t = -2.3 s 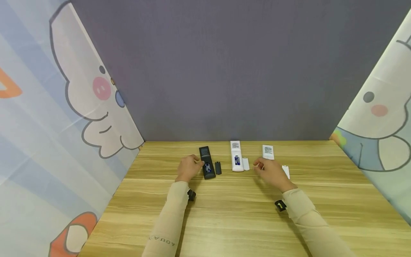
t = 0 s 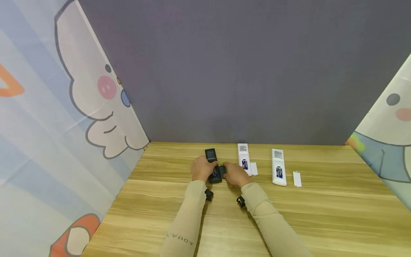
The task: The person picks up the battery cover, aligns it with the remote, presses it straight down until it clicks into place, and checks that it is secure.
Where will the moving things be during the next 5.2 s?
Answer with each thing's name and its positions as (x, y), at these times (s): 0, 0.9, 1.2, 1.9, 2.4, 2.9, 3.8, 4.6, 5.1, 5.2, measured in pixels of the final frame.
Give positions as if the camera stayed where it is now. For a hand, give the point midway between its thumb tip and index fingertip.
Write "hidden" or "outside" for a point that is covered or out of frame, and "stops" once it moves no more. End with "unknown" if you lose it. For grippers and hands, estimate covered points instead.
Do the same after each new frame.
black battery cover: (222, 171) (223, 171) (223, 172) (223, 171) (222, 168) (219, 166) (216, 168) stops
right hand: (223, 171) (224, 170) (224, 170) (224, 169) (223, 164) (221, 162) (219, 164) (217, 165) stops

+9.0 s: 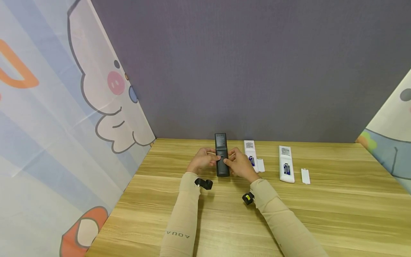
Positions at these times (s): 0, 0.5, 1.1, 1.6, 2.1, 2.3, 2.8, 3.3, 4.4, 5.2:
right hand: (226, 159) (226, 159) (225, 162) (225, 164) (225, 165) stops

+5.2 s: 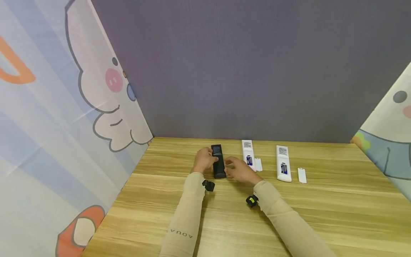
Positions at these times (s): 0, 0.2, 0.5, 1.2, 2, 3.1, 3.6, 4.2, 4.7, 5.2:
left hand: (215, 156) (220, 151) (226, 148) (239, 154) (248, 157) (250, 157) (246, 155) (248, 154) (247, 153) (249, 150)
right hand: (225, 167) (231, 161) (245, 151) (259, 153) (261, 164) (261, 166) (262, 165) (262, 163) (264, 161) (265, 158)

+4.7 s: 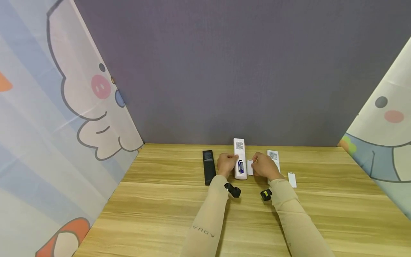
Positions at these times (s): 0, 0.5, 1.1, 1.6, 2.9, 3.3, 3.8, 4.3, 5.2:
white battery cover: (250, 167) (251, 165) (251, 158) (249, 157) (242, 162) stops
right hand: (255, 166) (255, 163) (256, 157) (254, 155) (246, 158) stops

